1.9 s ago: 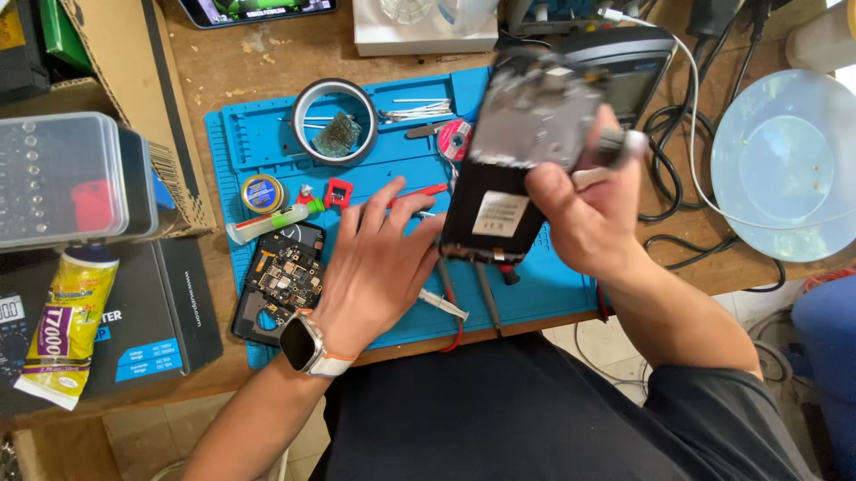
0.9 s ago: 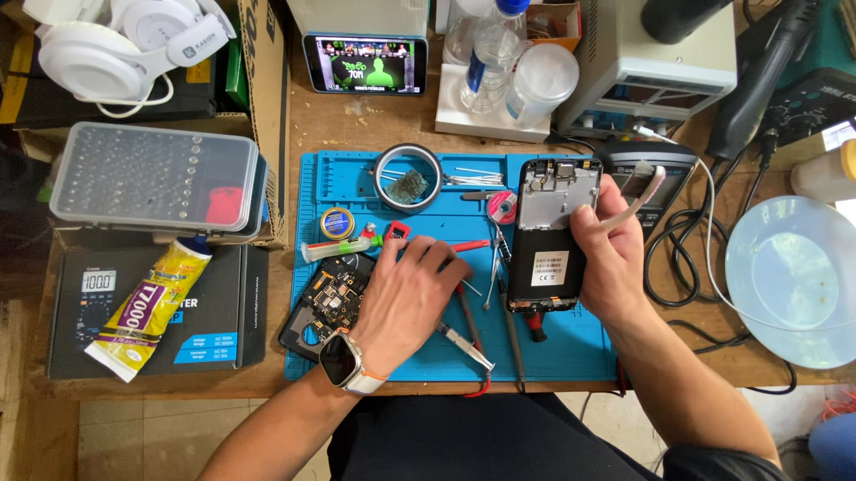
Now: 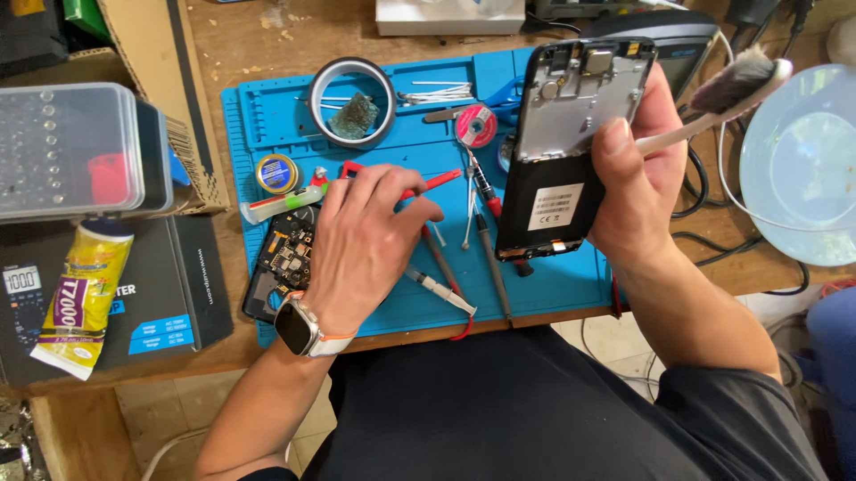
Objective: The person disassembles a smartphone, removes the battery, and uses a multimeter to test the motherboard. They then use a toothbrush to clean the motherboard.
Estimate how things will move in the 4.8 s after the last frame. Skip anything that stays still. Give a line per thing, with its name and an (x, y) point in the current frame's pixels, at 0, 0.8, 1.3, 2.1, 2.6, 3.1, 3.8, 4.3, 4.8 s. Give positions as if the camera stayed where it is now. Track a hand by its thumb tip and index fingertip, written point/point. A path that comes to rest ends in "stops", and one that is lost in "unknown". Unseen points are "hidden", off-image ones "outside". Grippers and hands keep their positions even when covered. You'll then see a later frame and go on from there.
smartphone frame with silver plate: (572, 150) (550, 157) (537, 154) (513, 157) (466, 195) (432, 215) (404, 202) (434, 204) (423, 196)
pink and white toothbrush: (702, 123) (666, 129) (643, 127) (587, 132) (511, 145) (449, 193) (438, 257) (474, 261) (481, 251)
flat red pry tool: (439, 180) (438, 180) (420, 171) hidden hidden hidden hidden hidden hidden
white cotton swab: (436, 232) (457, 212) (457, 212) (457, 212) hidden hidden hidden hidden hidden
left hand: (417, 206)/(431, 215) (416, 186)/(423, 184) (376, 180)/(403, 135) (372, 224)/(395, 218) (371, 233)/(385, 253) (382, 236)/(391, 244) (420, 267)/(409, 231) (465, 283)/(467, 217) (440, 251)/(451, 195)
right hand: (611, 128)/(598, 91) (587, 139)/(571, 107) (567, 133)/(568, 117) (531, 140)/(534, 109) (478, 158)/(481, 88) (449, 204)/(432, 177) (453, 276)/(472, 250) (487, 268)/(513, 256) (491, 260)/(519, 248)

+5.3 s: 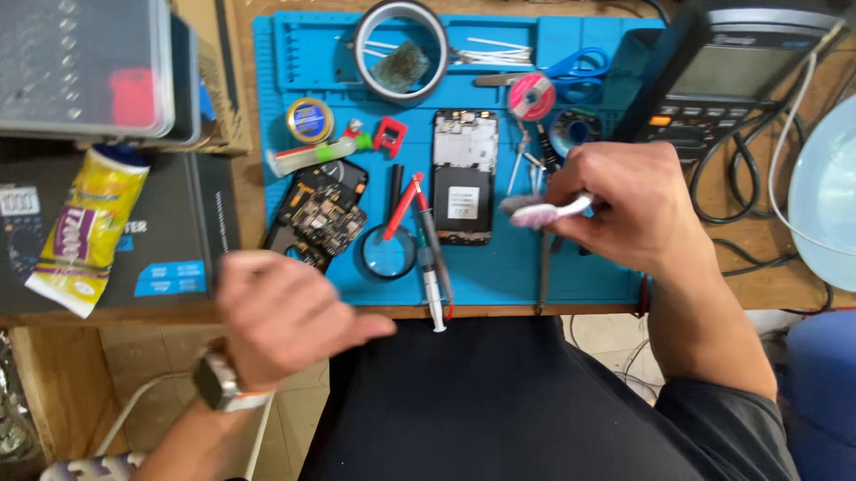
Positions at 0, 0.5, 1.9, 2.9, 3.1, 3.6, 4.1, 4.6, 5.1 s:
pink and white toothbrush: (555, 211) (467, 193) (478, 194) (512, 201) (528, 205) (519, 207) (596, 199) (582, 213) (635, 257)
phone motherboard: (325, 214) (325, 214) (431, 228) (438, 250) (448, 240) (456, 216) (471, 218) (486, 222) (465, 217)
left hand: (397, 327)/(327, 329) (383, 310)/(368, 308) (467, 276)/(381, 219) (456, 294)/(410, 216) (452, 287)/(404, 205) (459, 257)/(411, 180) (488, 260)/(440, 192) (508, 260)/(469, 205) (487, 248)/(440, 225)
right hand: (519, 228)/(562, 209) (518, 202)/(518, 188) (462, 233)/(493, 232) (484, 242)/(491, 247) (486, 255)/(521, 252) (477, 242)/(490, 243) (596, 224)/(598, 218) (573, 243)/(581, 204) (489, 264)/(501, 197)

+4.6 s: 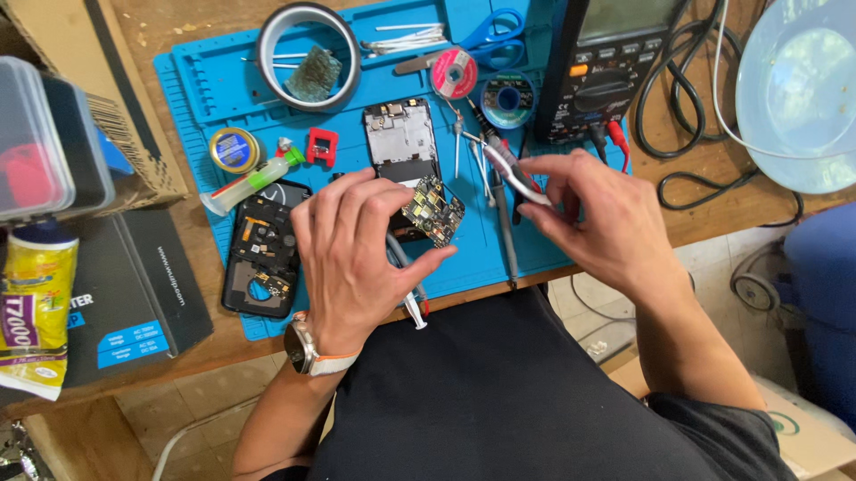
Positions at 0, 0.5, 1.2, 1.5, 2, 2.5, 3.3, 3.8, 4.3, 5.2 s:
pink and white toothbrush: (515, 180) (555, 176) stops
phone motherboard: (432, 210) (403, 211) (401, 187) (390, 198) (394, 197) (397, 186) (405, 234) (417, 246) (424, 203) (440, 194)
left hand: (460, 244)/(408, 197) (433, 237)/(377, 226) (406, 221)/(379, 165) (393, 227)/(380, 167) (400, 222)/(386, 166) (409, 233)/(385, 197) (374, 243)/(373, 238) (381, 257)/(385, 248) (392, 226)/(380, 201) (431, 223)/(427, 211)
right hand: (528, 209)/(526, 169) (437, 253)/(435, 183) (419, 223)/(426, 190) (400, 227)/(409, 196) (408, 219)/(415, 184) (424, 193)/(430, 182) (413, 257)/(431, 175) (435, 286)/(424, 203) (431, 228)/(438, 174) (590, 106)/(620, 107)

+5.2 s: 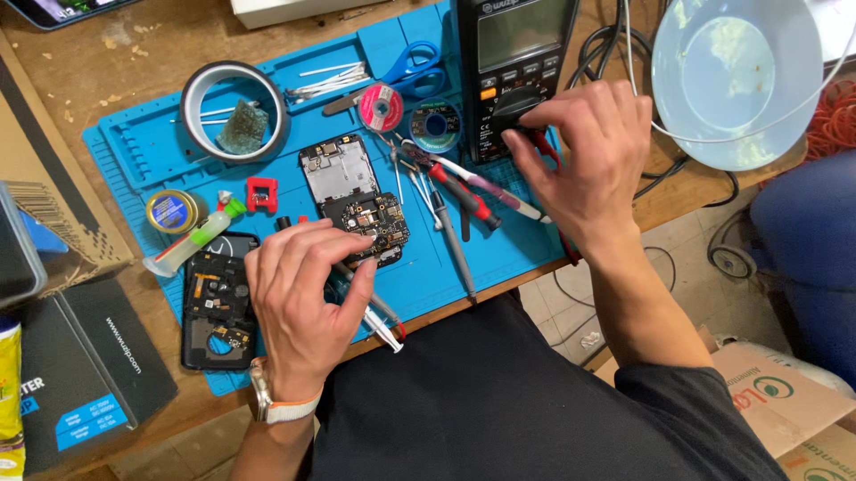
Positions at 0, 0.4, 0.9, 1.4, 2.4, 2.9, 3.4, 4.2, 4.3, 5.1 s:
left hand: (370, 254)/(366, 243) (369, 255)/(365, 243) (369, 254)/(366, 245) (368, 253)/(367, 246) (370, 256)/(366, 245) (372, 260)/(365, 248) (333, 264)/(344, 229) (344, 265)/(352, 254) (342, 266)/(349, 253) (361, 271)/(370, 262)
right hand: (506, 121)/(534, 119) (500, 114)/(545, 108) (500, 120)/(546, 109) (503, 115)/(546, 117) (504, 106)/(545, 134) (531, 116)/(550, 139) (571, 116)/(574, 137) (554, 284)/(571, 292) (540, 281)/(573, 288) (590, 319)/(632, 337)

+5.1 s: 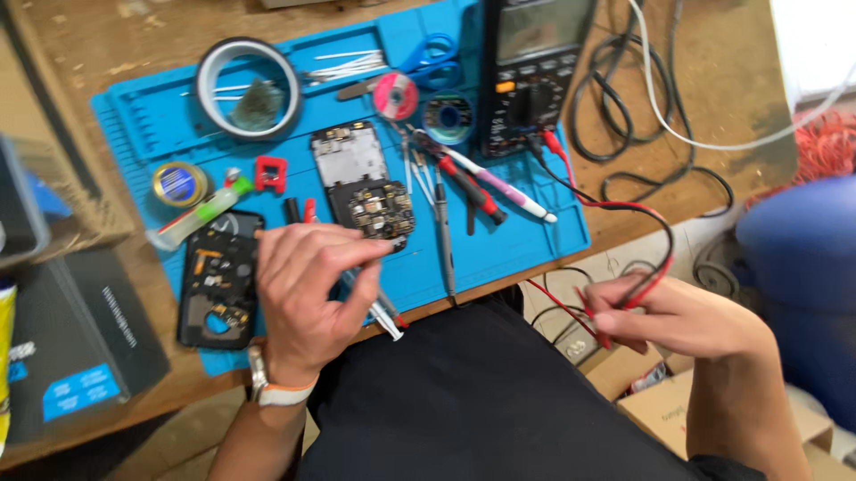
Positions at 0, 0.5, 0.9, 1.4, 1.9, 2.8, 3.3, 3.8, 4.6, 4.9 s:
red-tipped multimeter probe: (385, 303) (385, 303) (385, 303) (385, 303) (385, 303) (505, 315) (485, 296) (471, 289) (401, 266) (318, 256)
black-tipped multimeter probe: (445, 240) (445, 240) (445, 240) (445, 240) (455, 273) (479, 355) (543, 331) (560, 309) (538, 295) (554, 306)
left hand: (377, 255)/(386, 247) (530, 382)/(533, 243) (521, 350)/(530, 336) (483, 316)/(529, 241) (410, 352)/(449, 297) (467, 351)/(503, 322) (453, 381)/(456, 351) (461, 335)/(440, 303) (354, 318)/(347, 271) (225, 286)/(254, 248)
right hand: (595, 318)/(634, 337) (606, 294)/(584, 287) (670, 183)/(615, 166) (533, 336)/(507, 262) (439, 366)/(456, 357) (757, 311)/(773, 308) (759, 416)/(693, 280) (472, 351)/(444, 321) (497, 326)/(473, 316) (484, 334)/(464, 312)

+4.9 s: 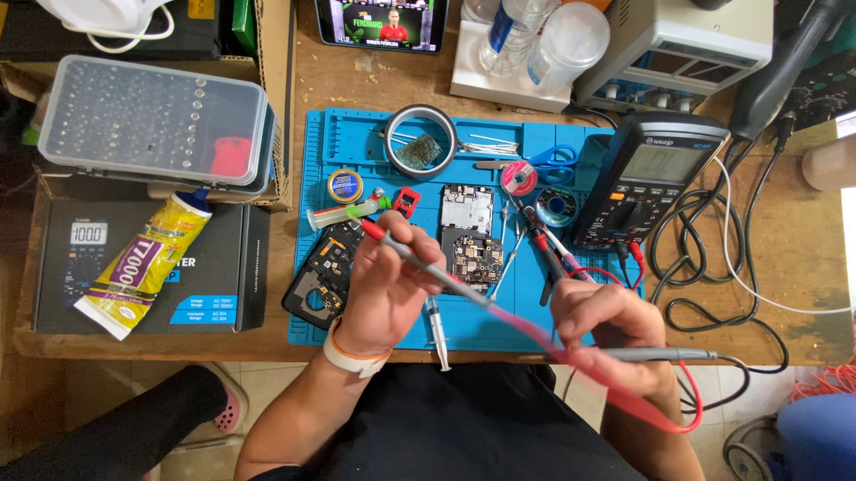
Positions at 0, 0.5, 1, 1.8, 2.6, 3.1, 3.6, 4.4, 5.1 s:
red-tipped multimeter probe: (425, 267) (443, 292) (451, 301) (451, 307) (456, 308) (472, 288) (472, 271) (469, 282) (478, 284)
black-tipped multimeter probe: (635, 355) (619, 290) (565, 293) (552, 294) (553, 304) (539, 312) (522, 319) (493, 307) (498, 307)
left hand: (389, 252)/(409, 236) (444, 278)/(451, 280) (457, 276)/(462, 286) (454, 276)/(465, 295) (459, 280)/(458, 293) (466, 280)/(455, 280) (480, 283)/(480, 269) (466, 272)/(463, 267) (475, 277)/(470, 270)
right hand: (576, 356)/(562, 334) (616, 300)/(603, 270) (543, 306)/(549, 276) (536, 299)/(537, 277) (526, 297)/(517, 279) (514, 311)/(509, 291) (504, 319)/(499, 301) (585, 251)/(586, 249) (635, 221)/(679, 217)

